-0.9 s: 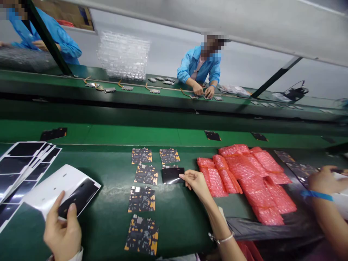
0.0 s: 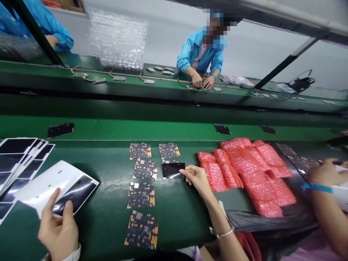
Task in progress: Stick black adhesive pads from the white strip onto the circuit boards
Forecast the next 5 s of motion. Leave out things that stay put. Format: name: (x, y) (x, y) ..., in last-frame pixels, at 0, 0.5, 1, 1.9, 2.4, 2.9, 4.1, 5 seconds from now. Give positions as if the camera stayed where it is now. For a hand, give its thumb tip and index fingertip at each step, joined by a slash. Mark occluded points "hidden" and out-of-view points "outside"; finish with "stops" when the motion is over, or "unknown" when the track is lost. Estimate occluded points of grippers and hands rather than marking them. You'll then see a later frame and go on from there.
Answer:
white backing strip: (59, 188) (59, 188) (59, 188) (53, 191) (89, 199) (131, 190) (121, 205) (121, 200)
black adhesive pad: (173, 170) (173, 171) (173, 170) (174, 175) (193, 148) stops
circuit board: (173, 172) (173, 172) (173, 172) (174, 176) (193, 148) stops
black adhesive pad: (75, 194) (76, 194) (75, 195) (71, 198) (107, 214) (140, 203) (130, 219) (123, 217)
left hand: (74, 198)/(54, 191) (72, 199)/(54, 190) (74, 198)/(54, 191) (69, 201)/(51, 193) (99, 225)/(85, 201) (124, 232)/(133, 233) (127, 237)/(126, 210) (111, 236)/(114, 216)
right hand: (180, 170)/(184, 174) (179, 170)/(184, 174) (178, 170)/(184, 174) (173, 165)/(182, 160) (159, 160)/(161, 149) (148, 199)/(156, 181) (132, 243)/(124, 249) (137, 217)/(139, 203)

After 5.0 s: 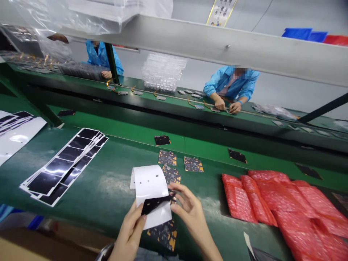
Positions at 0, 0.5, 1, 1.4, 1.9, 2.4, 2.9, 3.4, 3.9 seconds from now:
white backing strip: (151, 192) (120, 175) stops
black adhesive pad: (156, 204) (167, 192) stops
left hand: (141, 217)/(143, 203) (120, 192)/(118, 177) (118, 189)/(114, 178) stops
right hand: (172, 203)/(174, 193) (174, 194)/(180, 202) (172, 198)/(178, 207) (172, 197)/(178, 207) (172, 197)/(178, 207) (173, 198)/(178, 208) (172, 197)/(177, 208) stops

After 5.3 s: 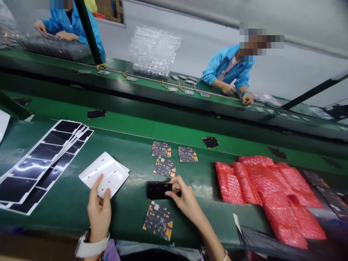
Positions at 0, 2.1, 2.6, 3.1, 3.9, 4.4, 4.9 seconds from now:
white backing strip: (104, 175) outside stops
black adhesive pad: (162, 191) (258, 149) stops
circuit board: (162, 191) (258, 149) stops
white strip of black pads: (41, 158) (16, 163) (109, 196) (180, 224) (170, 223) (178, 252) (171, 233)
white strip of black pads: hidden (31, 161) (104, 188) (164, 211) (74, 174) stops
black adhesive pad: hidden hidden hidden (179, 192) (170, 189) (171, 223) (196, 200)
black adhesive pad: hidden hidden hidden (172, 216) (166, 218) (168, 229) (170, 241)
left hand: (109, 188)/(100, 177) outside (94, 221)/(88, 207) (157, 232)/(153, 237) (148, 216)/(147, 192) unknown

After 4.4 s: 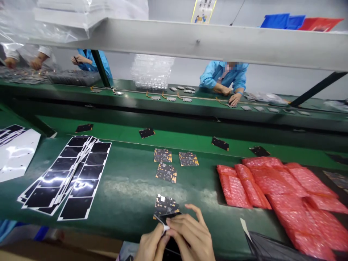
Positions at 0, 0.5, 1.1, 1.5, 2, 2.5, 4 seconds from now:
white strip of black pads: (170, 236) (169, 229) (159, 226) (131, 225) (124, 222) (122, 222) (121, 213)
black adhesive pad: (167, 217) (193, 200) (159, 230) (169, 206) (168, 210) stops
black adhesive pad: (168, 226) (170, 238) (145, 221) (131, 213) (119, 202) (118, 203) (119, 198)
right hand: (171, 225)/(167, 227) (193, 221)/(189, 214) (167, 220)/(168, 218) (175, 197)/(179, 204) (172, 203)/(176, 208) stops

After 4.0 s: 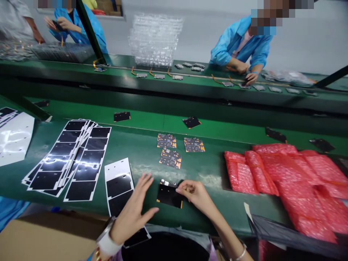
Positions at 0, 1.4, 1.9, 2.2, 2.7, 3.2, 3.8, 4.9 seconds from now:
black adhesive pad: (171, 195) (163, 183) (170, 192) stops
left hand: (153, 200)/(152, 177) (155, 182)/(150, 190) (159, 195)/(159, 168) (159, 202)/(166, 174) (161, 201)/(166, 175) (162, 201)/(166, 175) (162, 201)/(166, 175) (161, 195)/(167, 175)
right hand: (176, 189)/(178, 193) (171, 186)/(175, 180) (179, 191)/(184, 197) (179, 195)/(184, 202) stops

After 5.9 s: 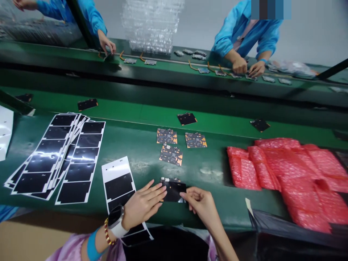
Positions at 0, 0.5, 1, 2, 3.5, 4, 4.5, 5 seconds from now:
white strip of black pads: (123, 202) (123, 202) (122, 209) (116, 224) (195, 223) (183, 212) (168, 202) (151, 193)
black adhesive pad: (173, 191) (176, 195) (187, 147) (264, 121) stops
circuit board: (173, 189) (173, 191) (184, 143) (264, 121) stops
black adhesive pad: (119, 186) (119, 186) (99, 206) (104, 206) (192, 203) (191, 214) (204, 188) (209, 181)
left hand: (160, 203)/(171, 191) (159, 200)/(171, 192) (121, 178)/(119, 172) (103, 204)/(83, 193) (180, 223)/(178, 204) (169, 217)/(169, 198) (156, 200)/(163, 185) (142, 187)/(137, 173)
right hand: (180, 192)/(185, 198) (176, 192)/(186, 182) (184, 138)/(189, 135) (153, 198)/(152, 180) (214, 207)/(202, 209) (206, 252)/(199, 208) (214, 192)/(218, 202) (219, 182)/(222, 190)

